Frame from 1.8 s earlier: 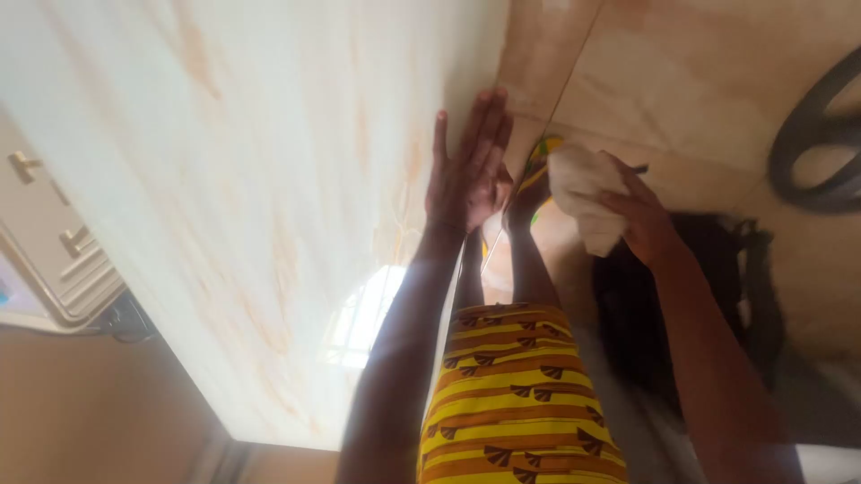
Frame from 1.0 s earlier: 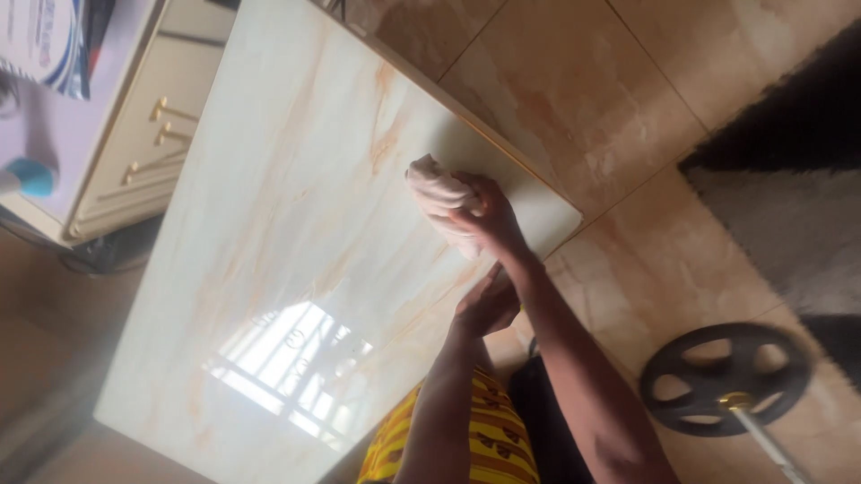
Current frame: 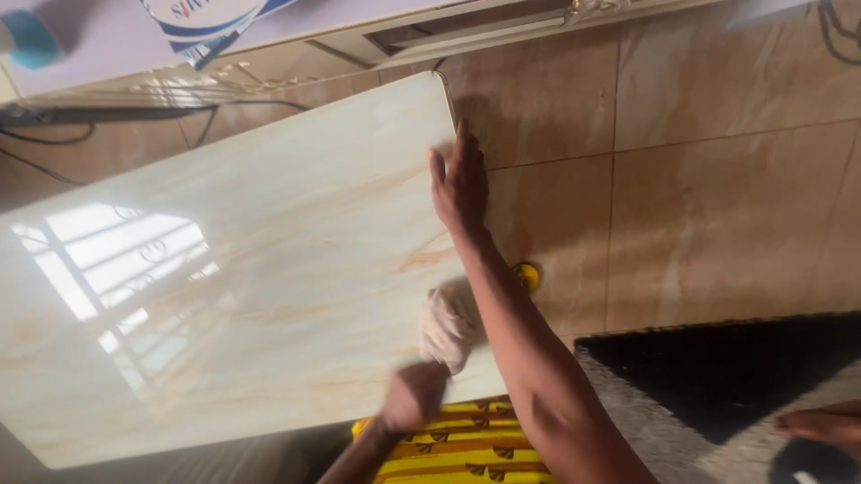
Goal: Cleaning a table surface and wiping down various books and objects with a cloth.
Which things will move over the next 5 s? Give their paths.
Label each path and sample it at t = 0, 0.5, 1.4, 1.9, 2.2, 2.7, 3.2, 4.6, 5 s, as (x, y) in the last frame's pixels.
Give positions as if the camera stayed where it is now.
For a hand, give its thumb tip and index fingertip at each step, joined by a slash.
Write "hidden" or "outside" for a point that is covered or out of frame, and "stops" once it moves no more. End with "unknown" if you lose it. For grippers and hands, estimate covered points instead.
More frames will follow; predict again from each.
marble-patterned coffee table: (229, 276) (195, 281) (135, 284) (150, 328) (204, 335) (297, 313) (382, 253) (381, 281) (300, 330)
left hand: (439, 379)/(444, 378) (343, 191)/(299, 184) (351, 200)/(305, 188) (351, 199)/(309, 189) (353, 207)/(309, 198) (519, 328)/(509, 325) (491, 370)/(487, 365) (479, 362)/(464, 363) (466, 374)/(451, 379)
right hand: (432, 147)/(461, 118) (437, 135)/(460, 131) (445, 134)/(476, 132) (446, 135)/(479, 136) (462, 135)/(487, 136) (470, 119)/(492, 102) (454, 111)/(474, 93) (451, 289)/(436, 276) (440, 291)/(417, 282)

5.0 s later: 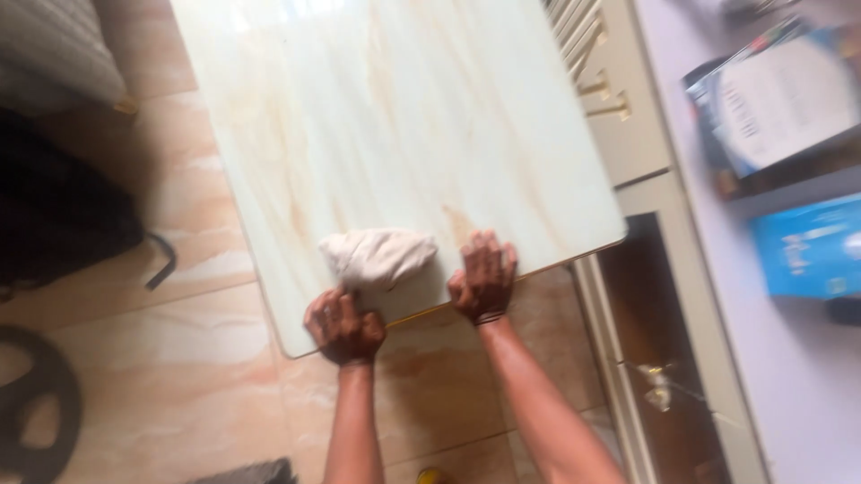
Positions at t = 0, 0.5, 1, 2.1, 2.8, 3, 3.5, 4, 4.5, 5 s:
off-white cleaning cloth: (379, 255) (379, 255) (379, 255) (379, 255) (379, 255) (379, 255) (379, 255) (379, 255) (379, 255) (347, 123)
marble-patterned coffee table: (390, 121) (384, 120) (366, 69) outside outside outside outside outside outside outside
left hand: (360, 312)/(349, 295) (334, 271)/(322, 247) (314, 230)/(302, 204) (286, 174)/(275, 154) (279, 141)/(267, 120) (280, 138)/(269, 118) (280, 135)/(266, 108) (285, 135)/(266, 103) (295, 139)/(277, 109) (292, 132)/(281, 104)
right hand: (461, 271)/(467, 247) (434, 234)/(443, 211) (412, 195)/(421, 173) (384, 147)/(392, 123) (380, 116)/(388, 91) (377, 112)/(387, 86) (379, 114)/(388, 90) (381, 107)/(390, 79) (383, 87)/(397, 69) (346, 81)/(321, 44)

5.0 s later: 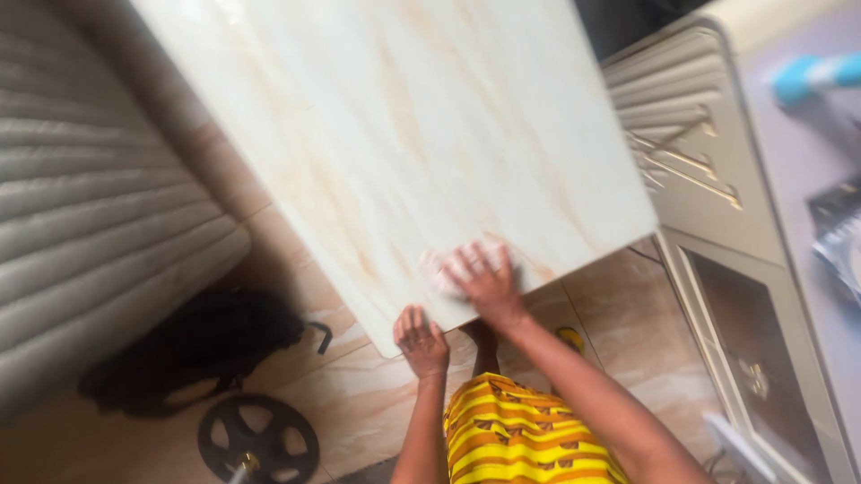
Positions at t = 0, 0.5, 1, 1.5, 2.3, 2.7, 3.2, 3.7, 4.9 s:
off-white cleaning cloth: (457, 273) (657, 268) (605, 304) (611, 241) (679, 259) (690, 273) (697, 284) (681, 298) (630, 335)
left hand: (434, 325)/(420, 310) (472, 262)/(440, 244) (550, 270)/(546, 236) (378, 234)/(344, 247) (650, 260)/(644, 247) (719, 297)/(695, 260) (682, 274)/(678, 261) (724, 302)/(722, 288) (643, 383)/(659, 373)
right hand: (468, 285)/(442, 268) (661, 274)/(679, 266) (636, 311)/(632, 300) (635, 245)/(636, 228) (729, 264)/(705, 244) (769, 283)/(722, 264) (813, 287)/(762, 268) (747, 302)/(731, 282) (673, 348)/(649, 335)

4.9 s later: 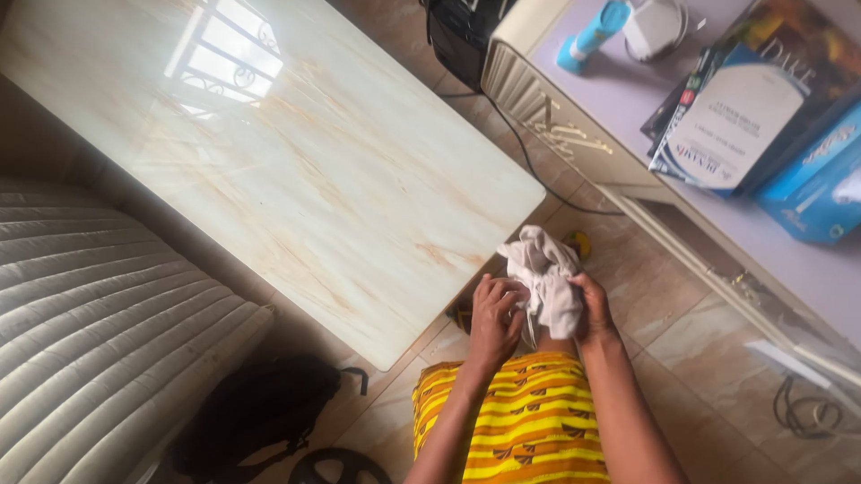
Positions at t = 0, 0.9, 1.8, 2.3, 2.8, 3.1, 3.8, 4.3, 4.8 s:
off-white cleaning cloth: (543, 280) (531, 288) (542, 293) (571, 273) (658, 204) (699, 148) (661, 164) (629, 187) (578, 147)
blue flashlight: (593, 36) (593, 36) (593, 36) (593, 36) (593, 36) (586, 36) (567, 179) (551, 183) (557, 252)
left hand: (516, 307)/(525, 296) (505, 305)/(496, 284) (513, 294)/(523, 267) (544, 272)/(554, 259) (621, 79)/(560, 41) (606, 25)/(583, 20) (546, 148)/(554, 153) (533, 140)/(550, 146) (546, 194)/(564, 197)
right hand: (571, 277)/(553, 274) (543, 289)/(540, 267) (577, 282)/(559, 267) (581, 279)/(585, 232) (663, 202)/(664, 179) (702, 149)/(712, 127) (652, 169)/(668, 158) (626, 190)/(631, 171) (569, 171)/(585, 136)

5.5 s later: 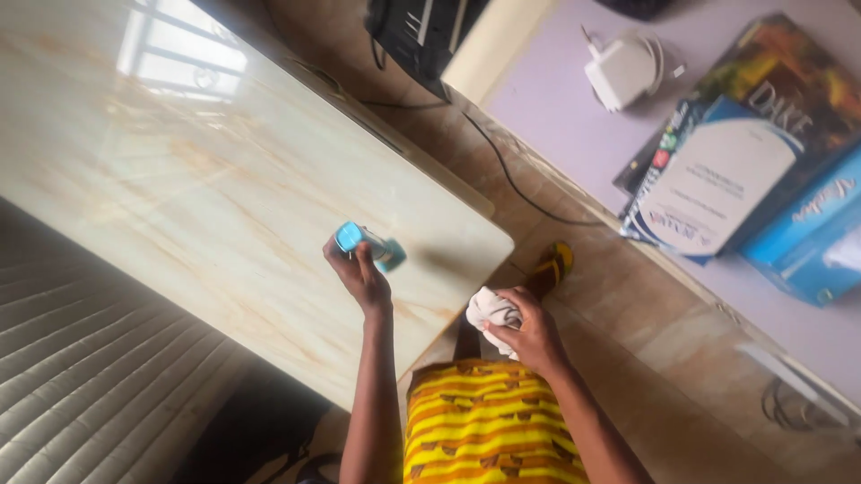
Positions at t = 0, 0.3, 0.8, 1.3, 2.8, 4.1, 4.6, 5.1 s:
off-white cleaning cloth: (492, 319) (486, 295) (519, 294) (700, 291) (760, 221) (534, 236) (527, 271) (543, 284)
stack of white-and-blue booklets: (713, 181) (713, 181) (713, 181) (713, 181) (641, 235) (498, 306) (425, 305) (414, 303)
left hand: (359, 244)/(342, 231) (368, 257)/(343, 252) (372, 290)/(335, 278) (663, 205)/(628, 181) (618, 244)/(623, 249) (474, 316)/(477, 314) (394, 324)/(397, 326) (498, 303)/(505, 280)
right hand: (484, 325)/(492, 298) (477, 302)/(487, 275) (506, 301)/(525, 266) (689, 290)/(726, 273) (762, 220)/(743, 212) (546, 241)/(537, 227) (548, 256)/(533, 245) (554, 286)/(556, 266)

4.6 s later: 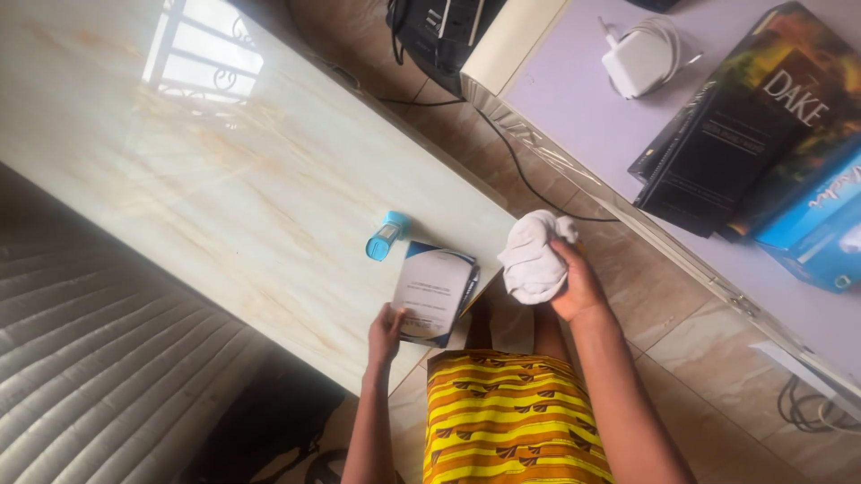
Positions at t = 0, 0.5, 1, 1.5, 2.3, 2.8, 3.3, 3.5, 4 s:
off-white cleaning cloth: (535, 255) (551, 267) (725, 237) (711, 103) (797, 221) (682, 269) (609, 224) (565, 289) (588, 226)
black book with silver lettering: (716, 155) (716, 155) (716, 155) (680, 176) (708, 216) (627, 207) (557, 231) (518, 221) (505, 207)
left hand: (405, 310)/(408, 314) (507, 285)/(514, 265) (637, 235)/(625, 236) (639, 204)/(635, 207) (665, 242)/(653, 218) (596, 246)/(596, 220) (534, 273)/(530, 247) (500, 263)/(497, 246) (512, 244)/(519, 241)
right hand: (555, 240)/(541, 230) (561, 268)/(563, 250) (714, 234)/(743, 220) (701, 111)/(714, 85) (783, 223)/(807, 210) (668, 276)/(682, 249) (610, 242)/(627, 205) (568, 308)/(575, 269) (578, 233)/(604, 217)

